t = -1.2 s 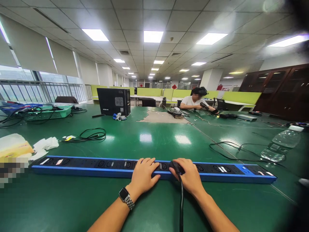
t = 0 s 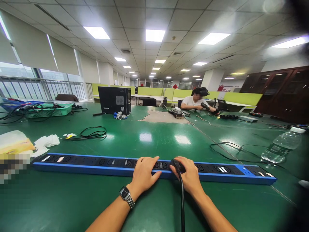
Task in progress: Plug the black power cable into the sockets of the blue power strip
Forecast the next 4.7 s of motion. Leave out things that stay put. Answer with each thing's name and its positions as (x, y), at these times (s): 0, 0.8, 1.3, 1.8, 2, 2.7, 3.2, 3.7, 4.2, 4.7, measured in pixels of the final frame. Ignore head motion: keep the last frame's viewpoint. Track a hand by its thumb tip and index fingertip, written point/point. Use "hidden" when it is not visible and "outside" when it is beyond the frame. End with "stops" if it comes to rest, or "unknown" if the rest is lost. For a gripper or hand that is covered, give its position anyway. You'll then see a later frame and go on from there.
black power cable with plug: (181, 180) (185, 179) (184, 180) (184, 179) (186, 178) (150, 180) (144, 178) (147, 179) (148, 177) (148, 175)
left hand: (160, 171)/(160, 158) (160, 172)/(160, 159) (160, 172)/(160, 159) (160, 174)/(160, 160) (164, 175)/(164, 158) (146, 160)/(150, 155) (148, 165)/(151, 158) stops
right hand: (171, 166)/(174, 161) (171, 165)/(174, 162) (171, 165)/(174, 162) (173, 164)/(175, 161) (174, 165)/(175, 161) (167, 171)/(170, 163) (168, 166)/(170, 165) (167, 167)/(168, 167) (164, 164)/(165, 165) (164, 162)/(163, 163)

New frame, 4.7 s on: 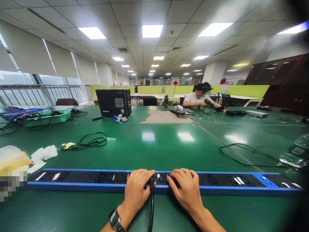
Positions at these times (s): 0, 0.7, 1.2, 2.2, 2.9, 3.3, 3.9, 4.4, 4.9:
black power cable with plug: (153, 193) (108, 194) (111, 196) (151, 193) (204, 189) (195, 194) (194, 192) (180, 197) (157, 198)
left hand: (152, 182)/(156, 173) (118, 177)/(119, 168) (122, 179)/(123, 169) (145, 185)/(147, 161) (150, 189)/(147, 164) (150, 188)/(148, 165) (150, 189)/(147, 165) (160, 194)/(160, 172) (149, 181)/(152, 172)
right hand: (170, 177)/(170, 178) (172, 180)/(172, 181) (173, 179)/(174, 181) (147, 184)/(146, 172) (186, 174)/(185, 169) (179, 180)/(179, 172) (181, 182)/(180, 175) (172, 185)/(172, 175) (174, 183)/(173, 173)

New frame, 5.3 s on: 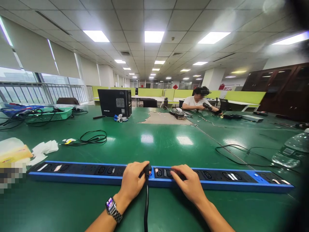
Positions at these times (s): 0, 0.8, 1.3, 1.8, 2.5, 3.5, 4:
black power cable with plug: (147, 184) (156, 184) (190, 183) (192, 183) (188, 186) (187, 185) (136, 178)
left hand: (146, 171)/(149, 163) (145, 179)/(147, 160) (147, 183)/(148, 160) (148, 182)/(148, 161) (147, 183)/(148, 162) (179, 171)/(186, 166) (140, 164)/(141, 156)
right hand: (172, 172)/(171, 171) (150, 170)/(151, 162) (177, 170)/(176, 165) (178, 173)/(177, 166) (176, 175)/(174, 168) (180, 181)/(180, 167) (179, 184)/(180, 166)

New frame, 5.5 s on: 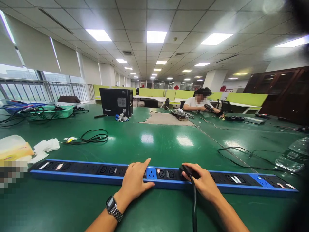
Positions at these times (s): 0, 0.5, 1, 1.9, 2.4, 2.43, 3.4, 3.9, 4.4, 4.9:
black power cable with plug: (193, 182) (193, 186) (190, 189) (152, 187) (153, 185) (153, 185) (195, 183) (189, 187) (190, 186) (110, 177)
left hand: (152, 183)/(151, 159) (153, 181)/(153, 161) (184, 182)/(187, 170) (153, 174)/(155, 166) (154, 182)/(151, 156) (152, 181)/(151, 156) (154, 183)/(153, 159) (162, 181)/(162, 166) (178, 170)/(186, 163) (119, 165)/(120, 157)
right hand: (183, 172)/(181, 167) (183, 177)/(180, 169) (183, 182)/(178, 164) (177, 185)/(179, 165) (160, 177)/(159, 164) (157, 178)/(155, 165) (181, 171)/(180, 167) (178, 184)/(178, 163) (179, 181)/(177, 165) (175, 186)/(178, 166)

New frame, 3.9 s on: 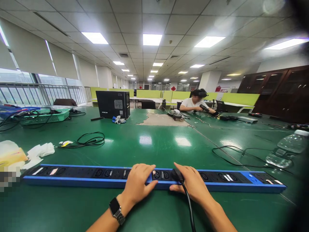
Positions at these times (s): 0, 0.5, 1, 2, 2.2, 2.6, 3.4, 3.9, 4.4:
black power cable with plug: (184, 187) (184, 186) (105, 180) (113, 188) (138, 178) (152, 185) (162, 186) (184, 188) (184, 188)
left hand: (156, 182)/(157, 167) (172, 170)/(179, 163) (114, 167)/(116, 160) (113, 182)/(118, 158) (116, 183)/(119, 159) (121, 180)/(121, 162) (164, 173)/(165, 164) (178, 176)/(178, 170) (167, 187)/(164, 164)
right hand: (172, 184)/(173, 163) (174, 182)/(172, 165) (170, 186)/(173, 166) (116, 177)/(111, 168) (134, 166)/(134, 158) (146, 174)/(144, 168) (187, 157)/(186, 162) (186, 165)/(181, 166) (184, 179)/(176, 168)

